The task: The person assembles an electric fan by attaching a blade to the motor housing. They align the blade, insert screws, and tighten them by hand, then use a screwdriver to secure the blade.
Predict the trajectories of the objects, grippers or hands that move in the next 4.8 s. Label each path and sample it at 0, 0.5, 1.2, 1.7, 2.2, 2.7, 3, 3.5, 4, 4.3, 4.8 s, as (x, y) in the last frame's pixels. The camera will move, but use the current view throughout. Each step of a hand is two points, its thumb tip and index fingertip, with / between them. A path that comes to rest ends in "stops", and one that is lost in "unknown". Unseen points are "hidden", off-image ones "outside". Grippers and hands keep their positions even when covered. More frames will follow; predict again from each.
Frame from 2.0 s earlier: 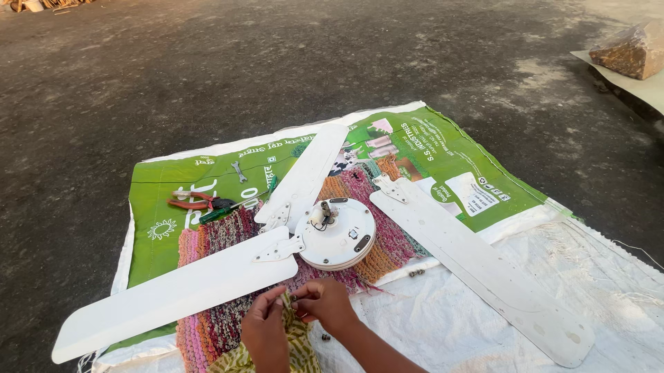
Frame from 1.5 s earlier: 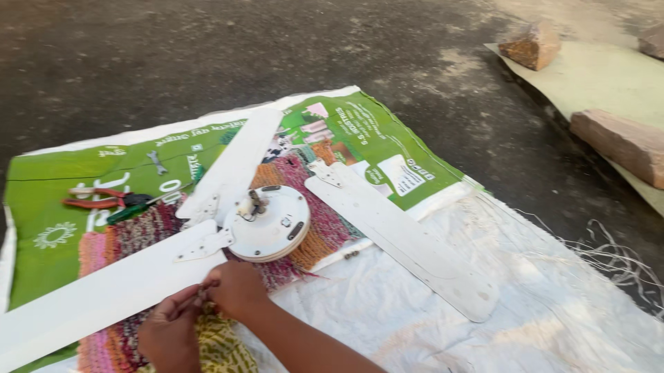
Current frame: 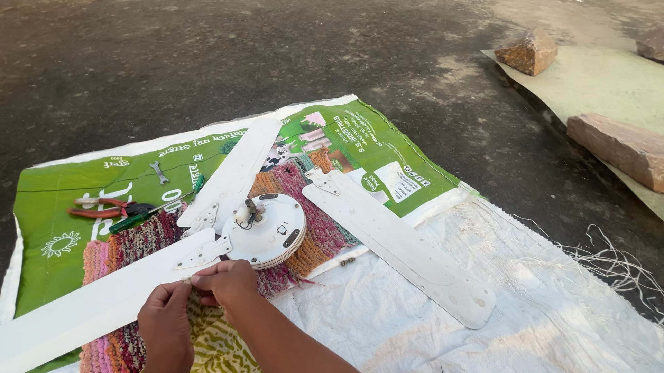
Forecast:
left hand: (183, 283)/(187, 283) (195, 292)/(193, 293) (193, 303)/(189, 297) (174, 282)/(170, 281) (139, 278)/(125, 238) (134, 274)/(124, 230) (143, 274)/(133, 231) (165, 266)/(153, 225) (165, 221)/(138, 189) (166, 234)/(144, 194) (164, 224)/(127, 157)
right hand: (194, 278)/(197, 278) (200, 281)/(203, 282) (196, 271)/(200, 271) (219, 243)/(217, 243) (212, 247)/(208, 244) (198, 242)/(196, 232) (193, 248)/(190, 232) (175, 242)/(164, 220) (138, 193)/(118, 163) (138, 183)/(125, 159) (148, 187)/(138, 162)

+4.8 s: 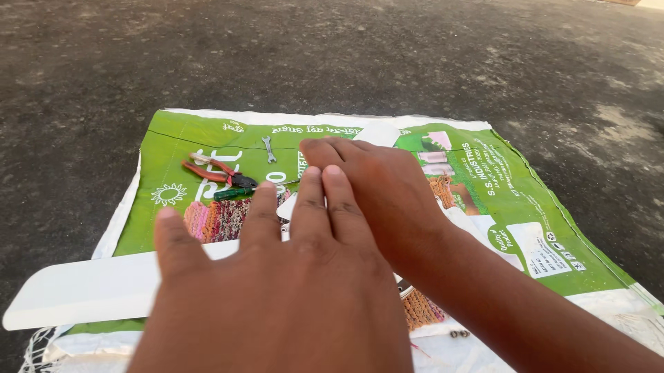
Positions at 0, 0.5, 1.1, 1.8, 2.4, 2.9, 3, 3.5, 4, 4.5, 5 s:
white fan blade: (140, 285) (140, 285) (140, 285) (140, 285) (140, 285) (182, 280) (188, 270) (176, 260) (168, 265) stops
left hand: (354, 266)/(322, 159) (362, 251)/(341, 155) (338, 265)/(331, 189) (370, 304)/(347, 171) (340, 234)/(331, 204) (313, 236)/(319, 224) (315, 237)/(319, 227) (311, 251)/(319, 246) (313, 260)/(318, 251) (312, 266)/(320, 248) (318, 270)/(319, 246)
right hand: (318, 193)/(312, 158) (333, 175)/(326, 137) (330, 186)/(332, 164) (347, 189)/(357, 176) (348, 223)/(351, 217) (352, 213)/(354, 213) (348, 215)/(350, 214) (336, 228)/(331, 238) (334, 237)/(332, 246) (329, 247)/(331, 246) (332, 245)/(331, 245)

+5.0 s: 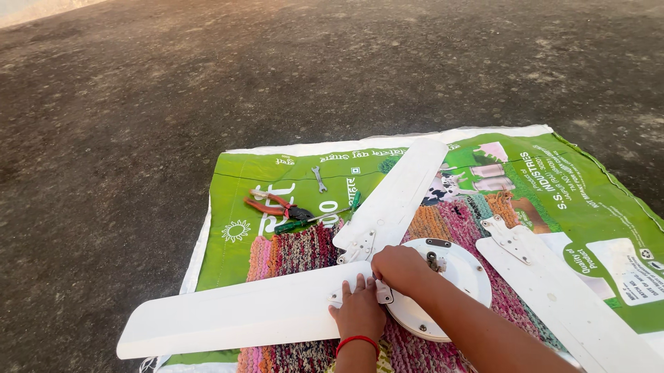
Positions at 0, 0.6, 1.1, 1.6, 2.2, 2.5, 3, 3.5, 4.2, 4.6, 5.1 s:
white fan blade: (247, 312) (248, 315) (249, 314) (245, 316) (248, 314) (248, 315) (254, 314) (252, 312) (239, 298) (240, 306) (262, 307)
left hand: (372, 304)/(371, 278) (371, 305)/(370, 281) (388, 317)/(360, 270) (384, 312)/(360, 271) (381, 312)/(359, 271) (382, 315)/(362, 275) (339, 304)/(327, 274) (338, 314)/(342, 279) (333, 315)/(351, 282) (333, 309)/(351, 277) (331, 303)/(349, 273)
right hand: (384, 278)/(383, 278) (384, 275)/(378, 271) (385, 285)/(387, 281) (382, 280)/(383, 280) (378, 288)/(365, 274) (378, 281)/(369, 279) (383, 281)/(383, 283) (383, 278)/(383, 282) (386, 278)/(383, 276) (380, 273)/(378, 274) (377, 266)/(376, 267)

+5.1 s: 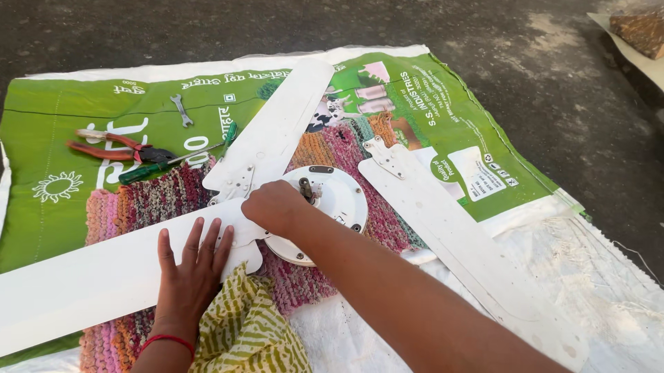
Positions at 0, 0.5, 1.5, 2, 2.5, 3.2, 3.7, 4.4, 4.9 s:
white fan blade: (93, 285) (76, 281) (64, 285) (60, 285) (62, 288) (66, 282) (64, 281) (66, 282) (70, 278)
left hand: (211, 261)/(229, 225) (201, 266)/(231, 225) (210, 270)/(232, 229) stops
right hand: (263, 213)/(263, 214) (268, 211)/(265, 211) (269, 211)/(259, 208) (263, 213)/(261, 213) (268, 220)/(262, 216) (260, 210)/(257, 205) (268, 204)/(260, 196) (260, 222)/(256, 224) (268, 213)/(264, 211)

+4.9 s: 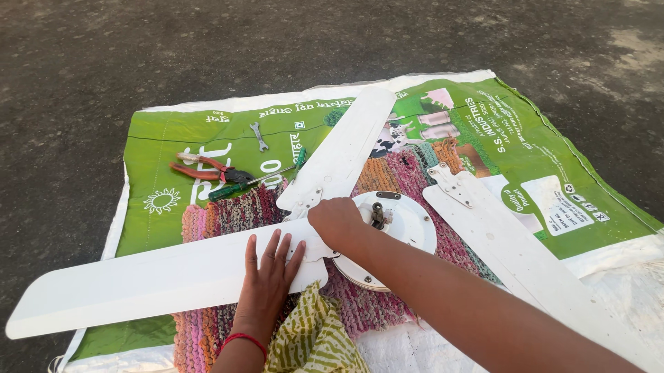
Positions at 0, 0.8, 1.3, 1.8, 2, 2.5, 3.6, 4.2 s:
white fan blade: (170, 278) (170, 276) (168, 276) (169, 279) (168, 280) (166, 278) (164, 265) (162, 271)
right hand: (331, 231)/(326, 228) (324, 240)/(332, 231) (331, 228)/(330, 231) (333, 232)/(332, 231) (331, 237)/(333, 233) (335, 231)/(334, 232) (333, 238)/(334, 236) (333, 240)/(337, 237)

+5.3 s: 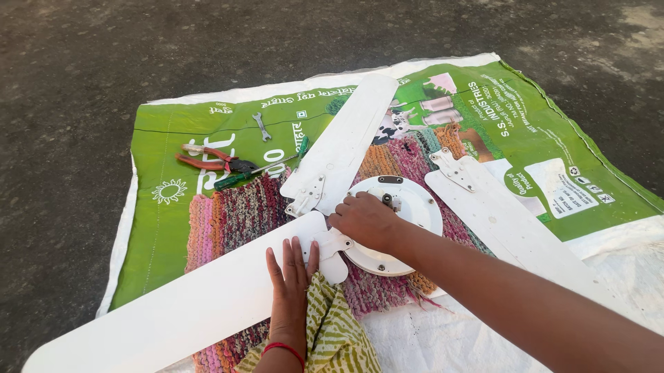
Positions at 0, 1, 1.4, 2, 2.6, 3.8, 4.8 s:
white fan blade: (187, 315) (197, 300) (194, 299) (191, 292) (184, 298) (196, 308) (233, 282)
left hand: (301, 293)/(317, 245) (325, 290)/(331, 240) (346, 276)/(344, 243) (346, 276)/(343, 246) (350, 277)/(344, 255) (328, 281)/(338, 237) (337, 267)/(332, 230)
right hand: (345, 226)/(340, 223) (344, 224)/(338, 223) (343, 233)/(339, 227) (342, 228)/(336, 226) (336, 243)/(343, 235) (344, 250)/(339, 250) (361, 260)/(351, 232)

